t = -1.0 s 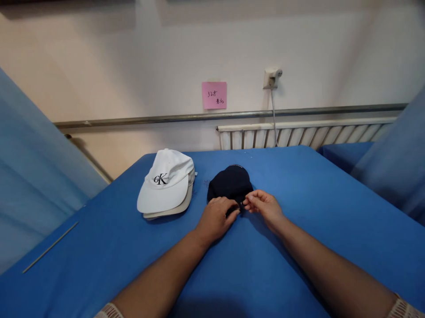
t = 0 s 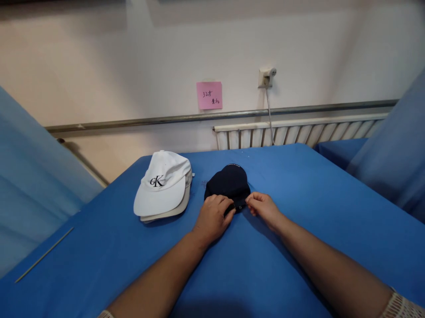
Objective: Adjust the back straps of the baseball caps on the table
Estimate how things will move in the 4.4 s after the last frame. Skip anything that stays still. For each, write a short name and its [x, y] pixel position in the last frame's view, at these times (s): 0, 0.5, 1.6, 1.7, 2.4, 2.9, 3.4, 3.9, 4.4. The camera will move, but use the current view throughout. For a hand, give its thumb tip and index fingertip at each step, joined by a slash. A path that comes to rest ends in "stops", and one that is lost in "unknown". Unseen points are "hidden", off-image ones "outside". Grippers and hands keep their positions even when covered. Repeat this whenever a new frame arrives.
left hand: [234, 210]/[235, 207] [234, 211]/[237, 207] [234, 209]/[236, 201] [234, 209]/[236, 201] [233, 207]/[235, 196] [235, 207]/[236, 200] [236, 208]/[235, 202] stops
right hand: [245, 200]/[249, 205] [245, 200]/[249, 205] [237, 208]/[240, 205] [237, 207]/[240, 205] [236, 204]/[241, 206] [235, 206]/[240, 204] [236, 206]/[240, 205] [238, 202]/[242, 207] [241, 197]/[240, 209]

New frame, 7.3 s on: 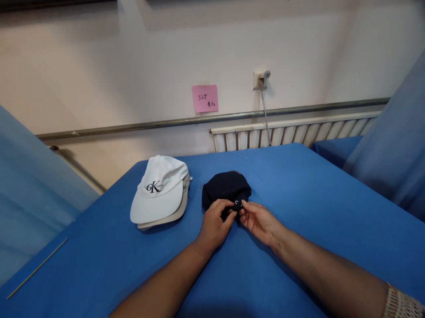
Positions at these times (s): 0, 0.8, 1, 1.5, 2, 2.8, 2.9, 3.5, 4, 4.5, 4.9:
left hand: [234, 213]/[236, 206] [234, 210]/[232, 210] [235, 210]/[233, 211] [234, 210]/[232, 211] [234, 210]/[232, 208] [235, 212]/[233, 211] [234, 211]/[231, 212] [233, 205]/[230, 209] [234, 210]/[232, 215] [234, 207]/[230, 215] [236, 209]/[231, 211]
right hand: [242, 201]/[245, 204] [236, 208]/[242, 208] [238, 207]/[242, 207] [238, 206]/[241, 207] [238, 206]/[243, 209] [235, 208]/[243, 211] [235, 207]/[244, 211] [238, 207]/[246, 208] [237, 207]/[243, 209] [238, 211]/[240, 212] [238, 207]/[243, 209]

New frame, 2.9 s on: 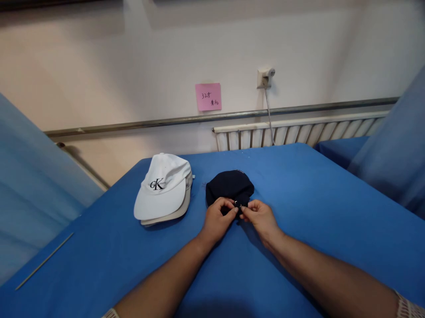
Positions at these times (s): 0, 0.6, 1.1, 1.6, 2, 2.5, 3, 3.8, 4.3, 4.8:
left hand: [237, 209]/[234, 210] [236, 204]/[233, 207] [236, 208]/[234, 213] [237, 205]/[232, 213] [238, 208]/[234, 209] [236, 205]/[232, 208] [236, 206]/[235, 206] [236, 214]/[238, 204] [236, 213]/[243, 206] [234, 216]/[239, 210]
right hand: [238, 206]/[246, 210] [241, 205]/[248, 207] [240, 206]/[246, 207] [240, 210]/[242, 211] [241, 206]/[246, 207] [239, 208]/[246, 210] [243, 207]/[247, 208] [240, 206]/[246, 207] [243, 203]/[245, 206] [246, 201]/[250, 201]

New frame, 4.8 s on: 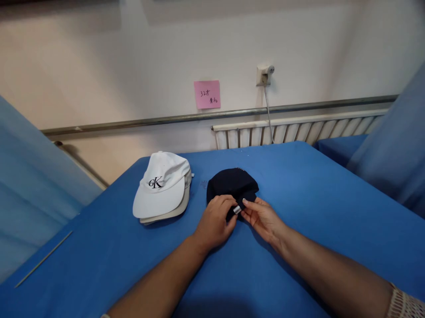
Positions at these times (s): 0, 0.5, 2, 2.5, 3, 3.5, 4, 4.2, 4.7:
navy baseball cap: [232, 188] [237, 187] [238, 196] [239, 197] [238, 202] [233, 206] [233, 206] stops
left hand: [233, 214]/[237, 208] [230, 201]/[231, 214] [218, 197]/[215, 186] [237, 197]/[240, 189] [237, 184]/[236, 181] [230, 190]/[229, 186] [230, 188]/[228, 187] [236, 190]/[233, 189] [237, 190]/[233, 189]
right hand: [244, 199]/[249, 199] [252, 195]/[254, 190] [257, 192]/[263, 180] [254, 195]/[254, 184] [254, 201]/[250, 196] [240, 207]/[240, 199] [241, 207]/[241, 196] [242, 204]/[240, 202] [242, 203]/[241, 196]

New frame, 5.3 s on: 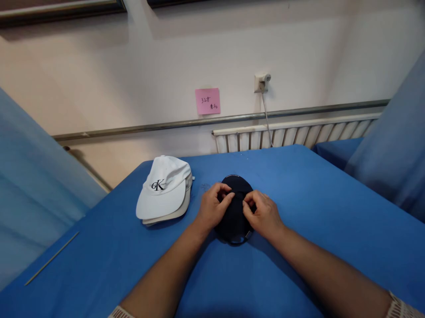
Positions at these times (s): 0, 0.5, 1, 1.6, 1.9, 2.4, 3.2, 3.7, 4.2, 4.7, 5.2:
left hand: [232, 195]/[231, 192] [230, 194]/[230, 191] [230, 195]/[231, 192] [229, 193]/[230, 189] [218, 196]/[219, 192] [222, 210]/[225, 197] [231, 215]/[233, 204] [227, 206]/[227, 207] [212, 192]/[212, 195] [221, 203]/[223, 200] [216, 195]/[217, 194]
right hand: [247, 203]/[245, 204] [245, 207]/[243, 203] [243, 206]/[243, 206] [248, 206]/[247, 209] [252, 200]/[253, 204] [254, 199]/[254, 202] [253, 200]/[253, 203] [254, 198]/[255, 200] [252, 199]/[254, 202] [250, 201]/[251, 203] [245, 210]/[246, 213]

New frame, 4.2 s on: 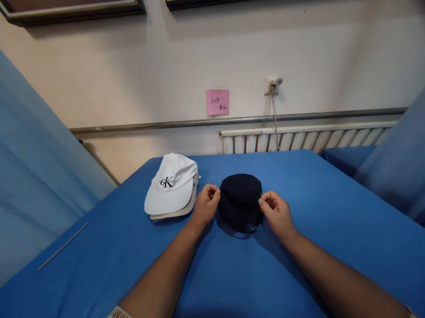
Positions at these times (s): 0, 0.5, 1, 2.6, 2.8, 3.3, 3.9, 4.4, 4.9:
navy baseball cap: [240, 202] [241, 206] [237, 209] [241, 205] [240, 206] [237, 209] [236, 208] [238, 205] [288, 160]
left hand: [219, 191]/[219, 194] [228, 203]/[230, 200] [224, 194]/[225, 193] [223, 180]/[232, 183] [218, 183]/[227, 184] [213, 185]/[222, 185] [210, 181]/[217, 180] [210, 180]/[213, 175] [235, 207]/[238, 205]
right hand: [260, 201]/[261, 204] [257, 202]/[258, 205] [252, 211]/[253, 214] unknown

